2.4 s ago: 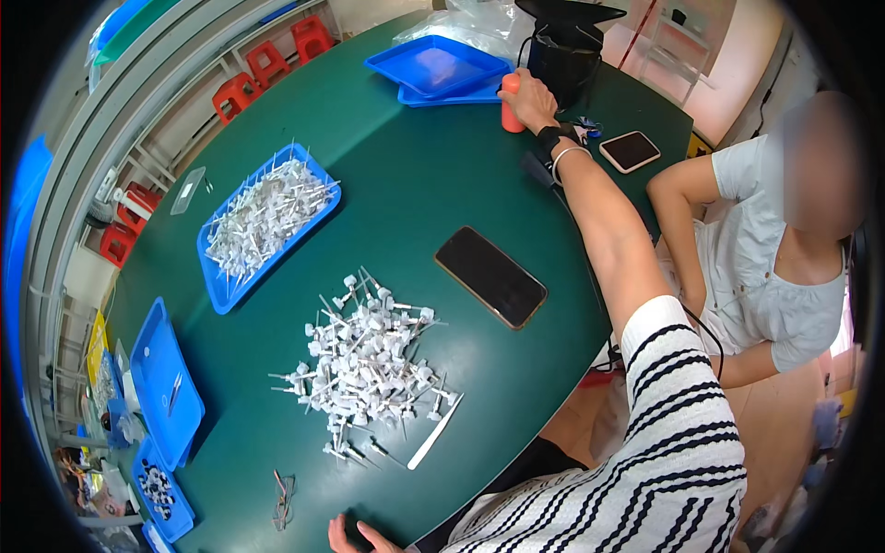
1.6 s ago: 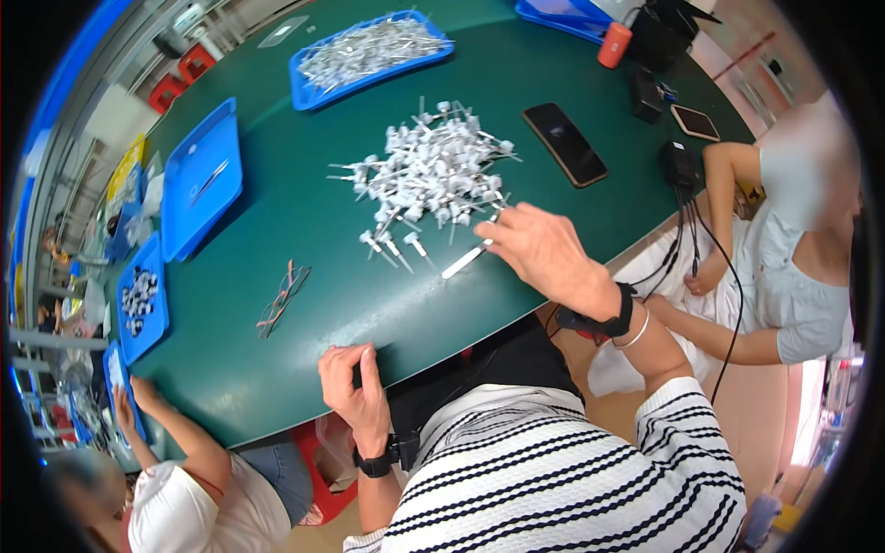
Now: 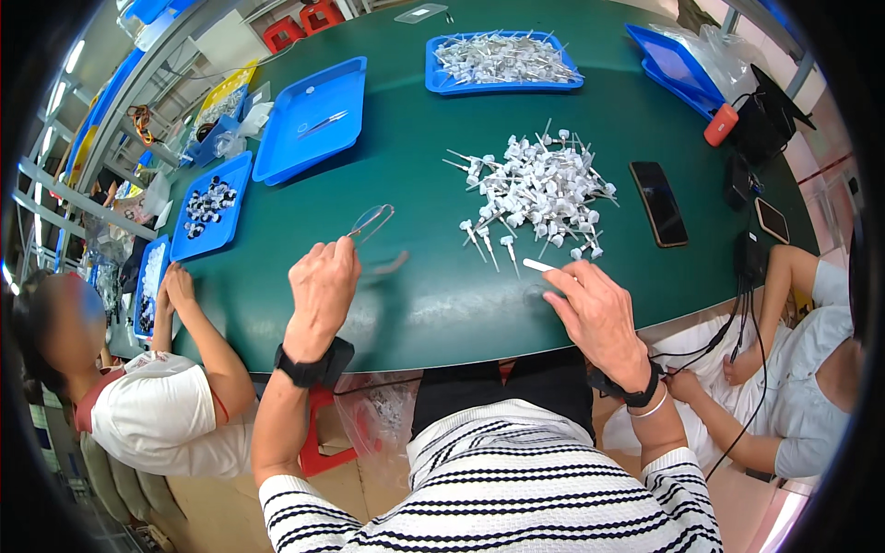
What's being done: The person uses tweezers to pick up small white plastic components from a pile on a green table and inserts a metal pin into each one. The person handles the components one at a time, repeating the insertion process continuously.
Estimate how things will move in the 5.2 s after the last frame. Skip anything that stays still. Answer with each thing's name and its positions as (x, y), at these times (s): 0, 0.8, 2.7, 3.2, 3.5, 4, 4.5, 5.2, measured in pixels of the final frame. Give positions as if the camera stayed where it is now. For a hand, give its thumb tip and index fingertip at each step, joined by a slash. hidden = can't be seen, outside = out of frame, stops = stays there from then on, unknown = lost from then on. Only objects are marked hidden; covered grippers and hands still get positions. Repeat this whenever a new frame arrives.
metal tweezers: (550, 271) (565, 275) (565, 275) (565, 275) (560, 271) (614, 260) (623, 279) (570, 312)
thin-framed eyeglasses: (366, 225) (471, 320) hidden hidden hidden hidden hidden hidden
white plastic pump component: (509, 247) (509, 247) (509, 247) (509, 247) (509, 247) (509, 247) (501, 248) (491, 308)
left hand: (349, 251)/(347, 254) (405, 289)/(416, 297) unknown
right hand: (555, 298)/(552, 278) (522, 307)/(523, 299) unknown

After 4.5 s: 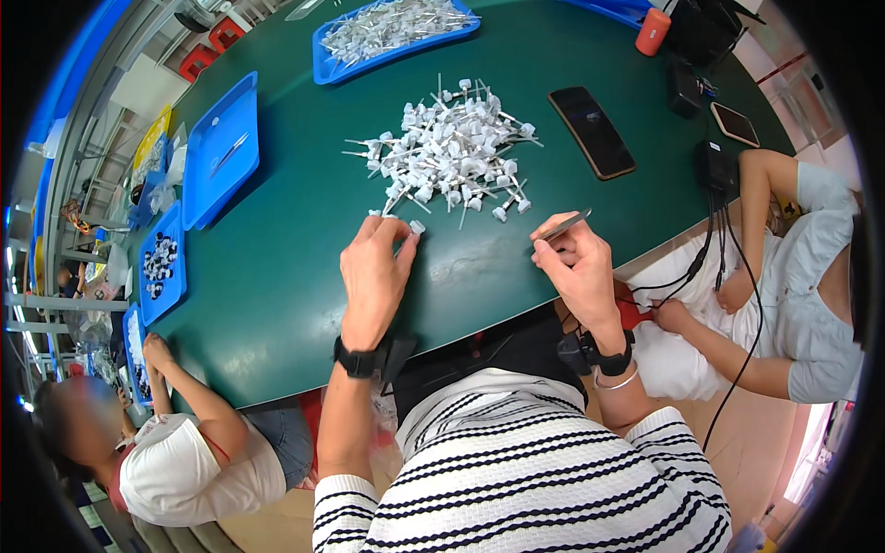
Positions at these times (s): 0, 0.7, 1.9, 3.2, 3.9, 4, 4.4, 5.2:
metal tweezers: (561, 228) (492, 288) (488, 288) stops
white plastic pump component: (416, 229) (419, 296) (423, 295) (428, 297) stops
left hand: (412, 240)/(402, 242) (420, 308)/(417, 290) (429, 305)/(424, 283) (435, 308)/(423, 287) stops
right hand: (540, 245)/(542, 232) (437, 302)/(428, 292) (442, 292)/(437, 283) (441, 289)/(437, 284) (439, 287)/(437, 284) (439, 287)/(437, 284) (441, 286)/(437, 284) (436, 294)/(433, 289)

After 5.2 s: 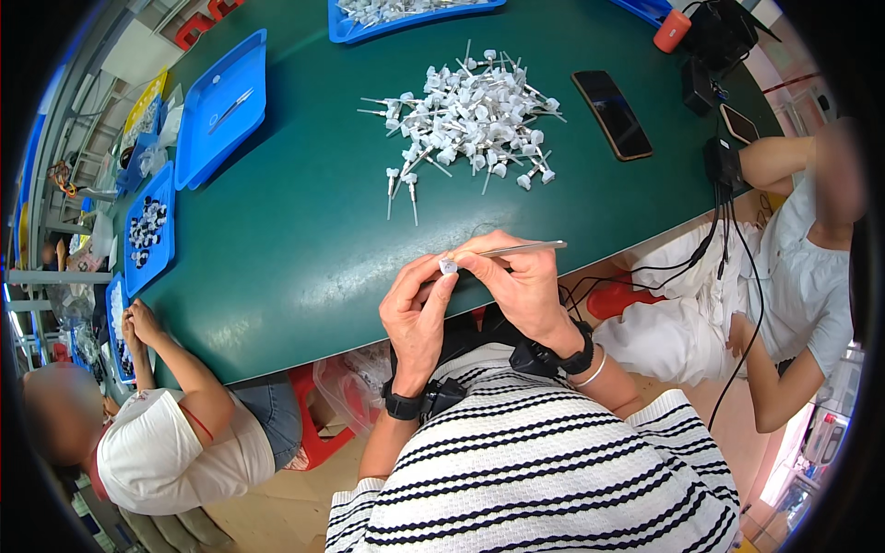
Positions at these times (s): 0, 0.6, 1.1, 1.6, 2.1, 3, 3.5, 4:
white plastic pump component: (448, 265) (446, 259) (445, 259) (445, 259) (443, 260) (441, 258) (426, 257) (418, 274)
left hand: (450, 277)/(444, 257) (450, 270)/(440, 250) (448, 269)/(437, 249) (447, 271)/(436, 249) (447, 272)/(439, 252) (444, 270)/(435, 249) (429, 269)/(424, 249) (419, 274)/(421, 268)
right hand: (462, 257)/(458, 252) (472, 251)/(467, 242) (469, 249)/(464, 240) (471, 249)/(463, 242) (465, 249)/(459, 246) (457, 248)/(456, 245) (449, 242)/(451, 241) (483, 247)/(480, 243)

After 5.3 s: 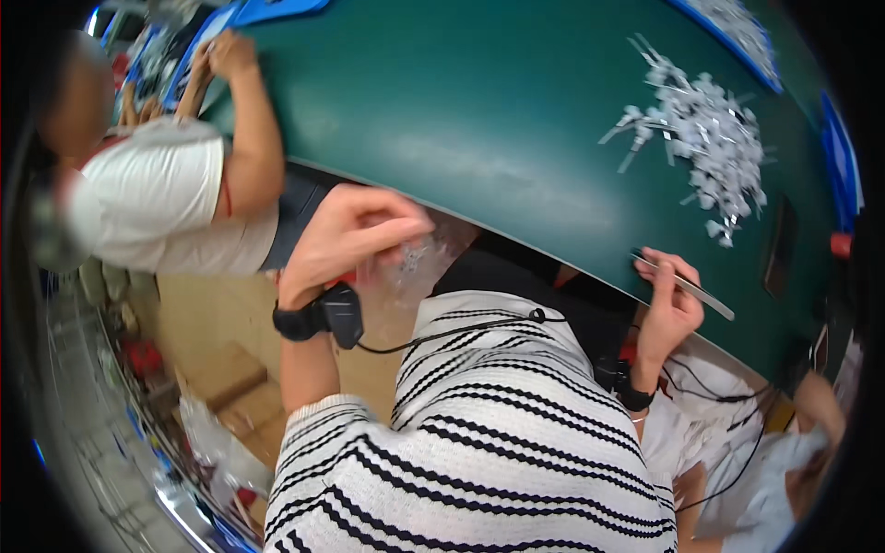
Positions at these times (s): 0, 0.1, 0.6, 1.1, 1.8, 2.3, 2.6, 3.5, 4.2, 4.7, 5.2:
metal tweezers: (683, 283) (683, 282) (692, 270) (687, 277) (673, 282) (670, 286) stops
clear plastic bag of parts: (415, 265) (415, 265) (411, 252) (388, 247) (395, 243) (395, 248) (396, 259) (411, 246) (419, 260) stops
left hand: (416, 222)/(423, 230) (353, 258)/(359, 267) (376, 297)/(374, 302) (372, 275)/(354, 254) (445, 273)/(445, 272) (447, 265)/(437, 265) (454, 302)/(454, 290) (399, 195)/(394, 181) (374, 268)/(366, 274) (400, 219)/(400, 202) (393, 214)/(393, 218)
right hand: (664, 260)/(659, 252) (665, 259)/(660, 252) (675, 248)/(670, 241) (669, 254)/(665, 246) (644, 262)/(642, 251) (639, 267)/(638, 258) (635, 267)/(634, 260) (642, 264)/(643, 256) stops

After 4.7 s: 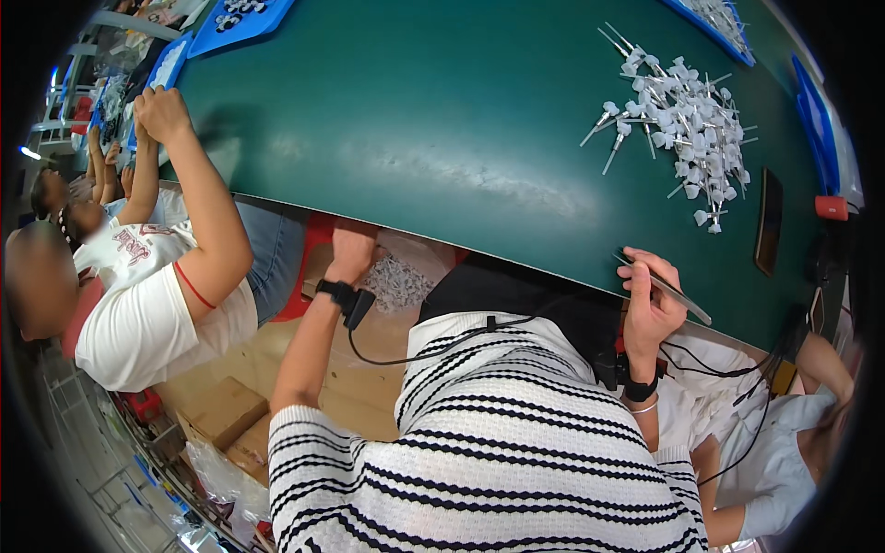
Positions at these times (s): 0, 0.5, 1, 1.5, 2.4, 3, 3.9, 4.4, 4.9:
metal tweezers: (665, 288) (659, 288) (673, 279) (669, 281) (667, 279) (694, 291) (679, 276) stops
white plastic pump component: (619, 137) (619, 137) (619, 137) (619, 137) (619, 137) (599, 172) (605, 226) stops
clear plastic bag of parts: (401, 276) (401, 274) (396, 282) (393, 274) (432, 302) stops
left hand: (380, 235)/(379, 218) (372, 233)/(373, 236) (372, 240)/(369, 235) (359, 254)/(347, 226) (558, 165)/(557, 167) (589, 184)/(586, 171) (602, 240)/(605, 214) stops
right hand: (636, 263)/(637, 252) (630, 264)/(631, 254) (650, 257)/(646, 245) (642, 258)/(640, 247) (637, 261)/(634, 252) (674, 269)/(666, 255) (655, 248)/(648, 233) stops

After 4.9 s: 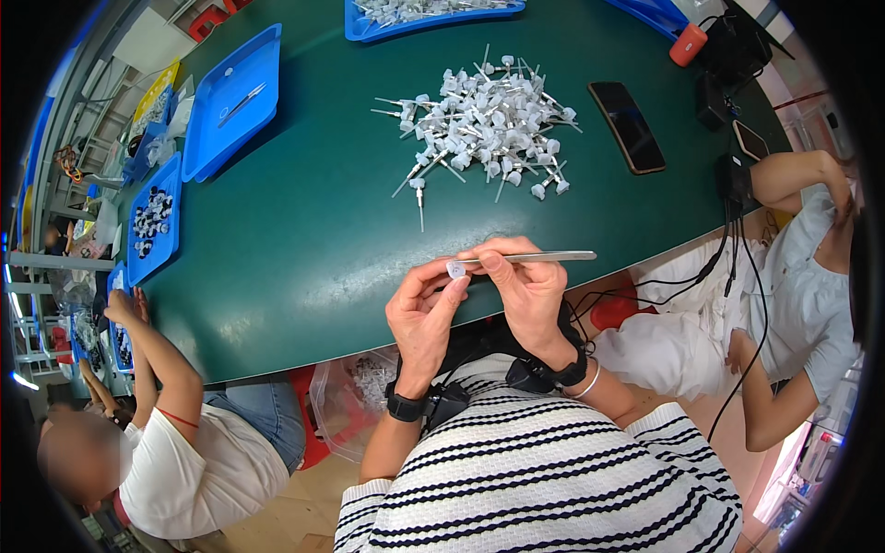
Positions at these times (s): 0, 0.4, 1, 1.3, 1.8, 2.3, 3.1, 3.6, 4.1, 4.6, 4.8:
metal tweezers: (528, 257) (525, 258) (521, 261) (502, 263) (521, 258) (519, 260) (521, 254) (509, 259) (510, 250) (492, 244) (500, 242)
left hand: (460, 279)/(452, 259) (460, 280)/(452, 261) (462, 280)/(453, 261) (455, 279)/(447, 262) (455, 274)/(444, 259) (456, 272)/(446, 261) (459, 272)/(449, 259) (457, 275)/(448, 260) (453, 272)/(442, 256) (451, 273)/(443, 258) (450, 271)/(436, 248)
right hand: (484, 256)/(474, 250) (479, 259)/(473, 255) (473, 262)/(469, 259) (461, 266)/(458, 260) (472, 256)/(465, 250) (469, 256)/(464, 254) (475, 252)/(474, 252) (468, 258)/(467, 257) (467, 252)/(466, 252) (457, 251)/(462, 258) (459, 251)/(463, 256)

